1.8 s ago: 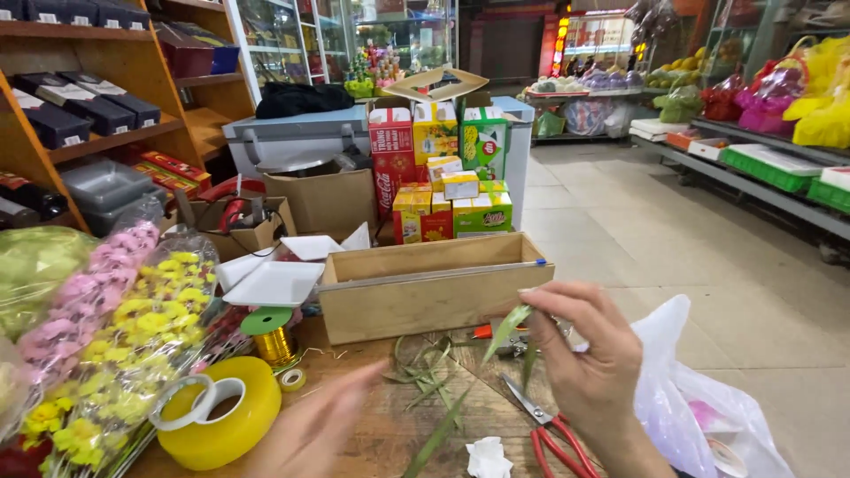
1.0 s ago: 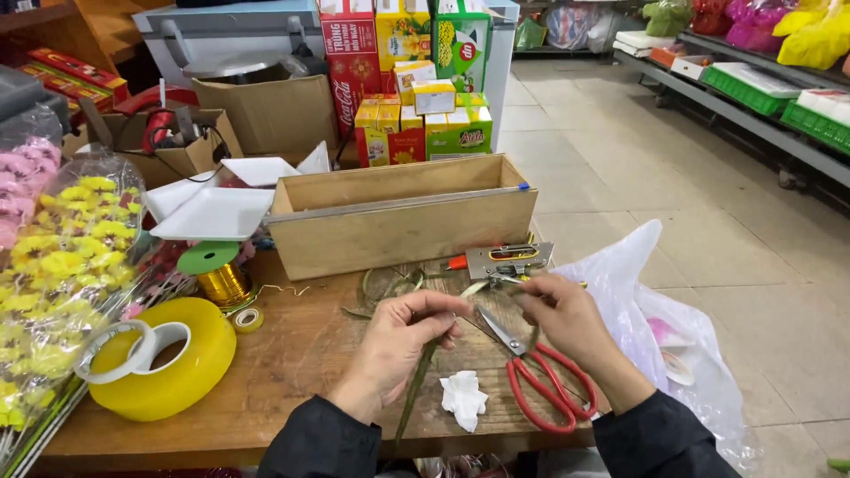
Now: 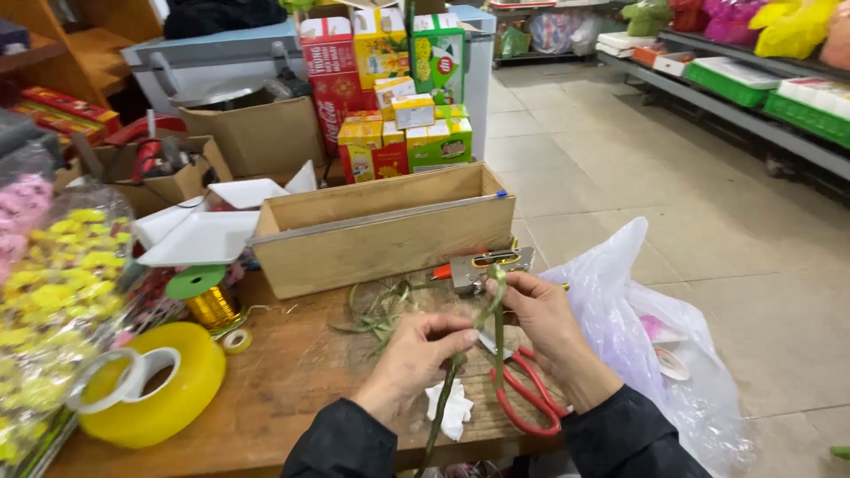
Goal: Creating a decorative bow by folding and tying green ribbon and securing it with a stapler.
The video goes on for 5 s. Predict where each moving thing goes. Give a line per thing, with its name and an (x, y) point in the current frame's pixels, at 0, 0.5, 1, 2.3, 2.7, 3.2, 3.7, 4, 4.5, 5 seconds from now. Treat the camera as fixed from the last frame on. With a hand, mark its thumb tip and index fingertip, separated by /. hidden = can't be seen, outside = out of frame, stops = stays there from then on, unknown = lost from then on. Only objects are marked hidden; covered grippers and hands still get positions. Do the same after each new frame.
long green ribbon: (490, 303) (476, 315) (475, 311) (464, 309) (453, 311) stops
left hand: (478, 335)/(478, 326) (471, 319)/(476, 317) (461, 335)/(462, 319) (466, 333)/(461, 336) (455, 321)/(451, 321) (458, 323)/(454, 327) (457, 326)/(446, 326) (462, 327)/(458, 326) (457, 326)/(460, 309) (455, 324)/(457, 305)
right hand: (490, 284)/(484, 286) (495, 303)/(488, 292) (469, 295)/(474, 292) (461, 310)/(465, 304) (461, 314)/(463, 294) (457, 319)/(461, 319) (458, 321)/(464, 321) (463, 314)/(468, 317) (469, 310)/(465, 312) (461, 318)/(451, 314)

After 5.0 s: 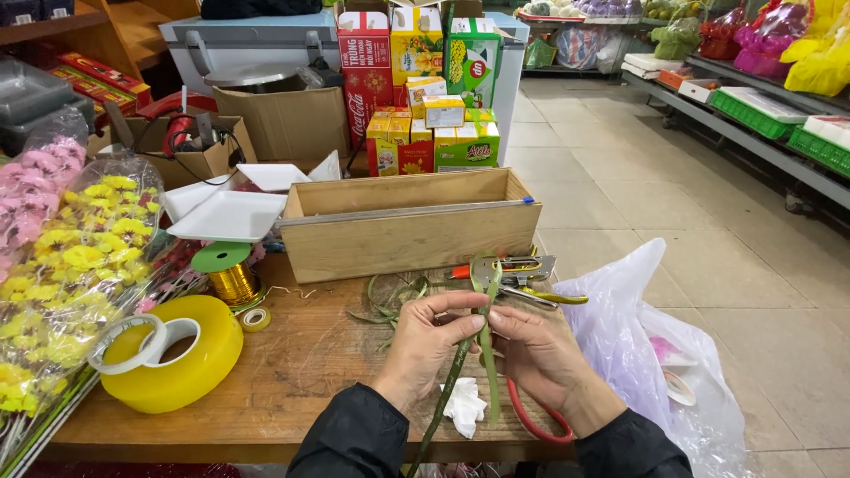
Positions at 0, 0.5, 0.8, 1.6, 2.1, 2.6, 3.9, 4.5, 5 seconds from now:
long green ribbon: (486, 309) (488, 311) (492, 313) (554, 293) (528, 300) (497, 309) (498, 308) (487, 308) (499, 315)
left hand: (484, 321)/(488, 302) (486, 325)/(491, 304) (485, 329)/(495, 307) (462, 353)/(473, 346) (463, 313)/(467, 298) (477, 327)/(480, 300) (475, 312)/(485, 291) (451, 306)/(434, 296) (458, 319)/(461, 309)
right hand: (488, 316)/(478, 311) (488, 319)/(483, 313) (488, 320)/(493, 321) (566, 277)/(556, 277) (531, 293)/(521, 295) (497, 316)/(500, 318) (496, 319)/(495, 316) (489, 322)/(494, 325) (498, 317)/(499, 320)

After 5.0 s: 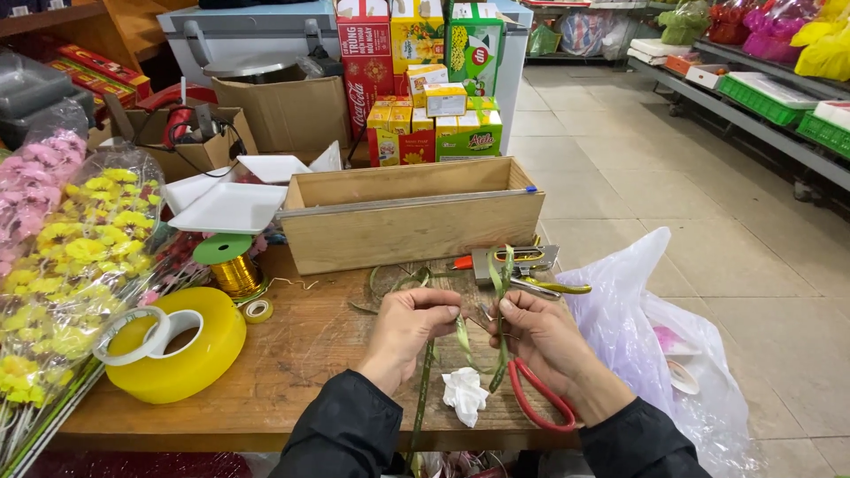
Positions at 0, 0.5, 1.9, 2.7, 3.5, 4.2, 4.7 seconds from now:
long green ribbon: (501, 305) (496, 306) (494, 311) (535, 291) (542, 313) (509, 309) (499, 314)
left hand: (459, 309)/(461, 299) (479, 323)/(485, 287) (476, 324)/(477, 290) (486, 347)/(490, 332) (420, 293)/(429, 270) (484, 331)/(488, 292) (487, 329)/(489, 287)
right hand: (499, 307)/(501, 310) (491, 311)/(485, 301) (514, 302)/(504, 298) (553, 283)/(543, 274) (541, 324)/(530, 324) (500, 316)/(494, 310) (489, 318)/(483, 308)

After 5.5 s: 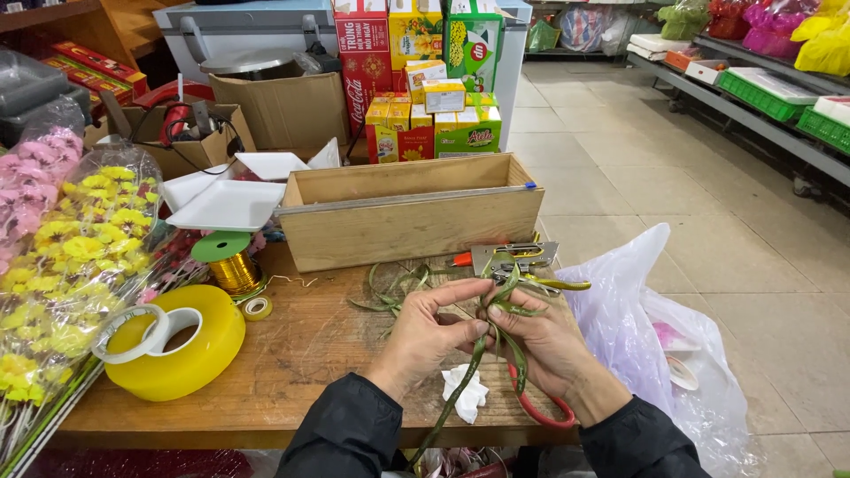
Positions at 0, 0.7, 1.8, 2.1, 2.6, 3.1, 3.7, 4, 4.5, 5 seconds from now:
long green ribbon: (494, 311) (605, 274) (485, 334) (490, 329) (496, 323) (508, 318) (521, 311) (518, 309) (511, 310) (501, 314)
left hand: (484, 327)/(491, 287) (452, 327)/(456, 302) (413, 335)/(430, 346) (430, 319)/(455, 324) (442, 313)/(455, 314) (436, 306)/(437, 295) (433, 302)/(442, 284) (453, 306)/(453, 286) (478, 323)/(486, 288) (485, 326)/(490, 284)
right hand: (490, 310)/(482, 295) (610, 261)/(611, 254) (471, 333)/(474, 326) (477, 326)/(476, 319) (485, 321)/(484, 315) (495, 314)/(490, 306) (507, 302)/(505, 294) (503, 305)/(499, 297) (498, 308)/(492, 298) (485, 311)/(483, 304)

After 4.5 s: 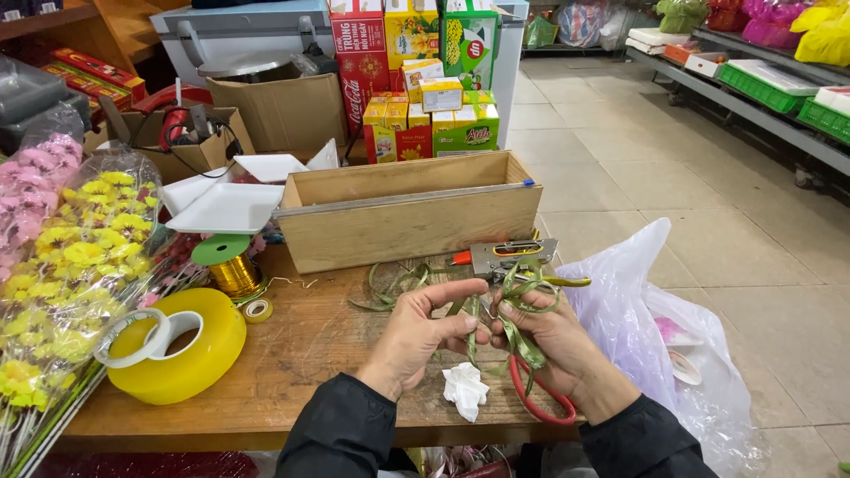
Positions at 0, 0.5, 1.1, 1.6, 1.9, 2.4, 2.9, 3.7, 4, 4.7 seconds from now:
long green ribbon: (511, 308) (502, 312) (503, 312) (520, 313) (538, 302) (530, 312) (525, 307) (532, 302) (530, 304) (509, 319)
left hand: (479, 321)/(487, 287) (486, 324)/(490, 283) (487, 327)/(491, 282) (461, 315)/(467, 292) (459, 353)/(479, 334) (477, 324)/(482, 289) (464, 334)/(475, 294) (463, 319)/(458, 296) (464, 322)/(479, 301) (488, 327)/(492, 286)
right hand: (499, 306)/(493, 296) (486, 309)/(484, 303) (490, 311)/(493, 296) (527, 301)/(506, 297) (554, 282)/(536, 281) (517, 315)/(504, 300) (503, 310)/(497, 300) (516, 297)/(511, 291) (512, 299)/(507, 294) (500, 314)/(493, 306)

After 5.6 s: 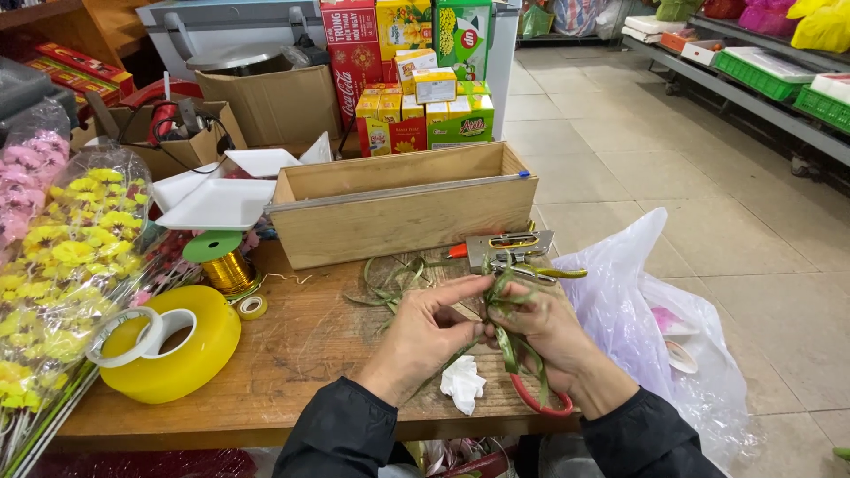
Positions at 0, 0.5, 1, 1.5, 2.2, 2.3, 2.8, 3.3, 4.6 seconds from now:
long green ribbon: (501, 311) (690, 291) (712, 260) (596, 250) (567, 268) (568, 269) (574, 256) (579, 263) (509, 298)
left hand: (487, 330)/(492, 277) (322, 348)/(338, 328) unknown
right hand: (487, 311)/(487, 293) (690, 280)/(697, 273) (721, 243)/(732, 235) (579, 236)/(584, 226) (550, 267)/(553, 259) (552, 268)/(557, 259) (562, 251)/(566, 241) (565, 257)/(566, 248) (496, 308)/(492, 289)

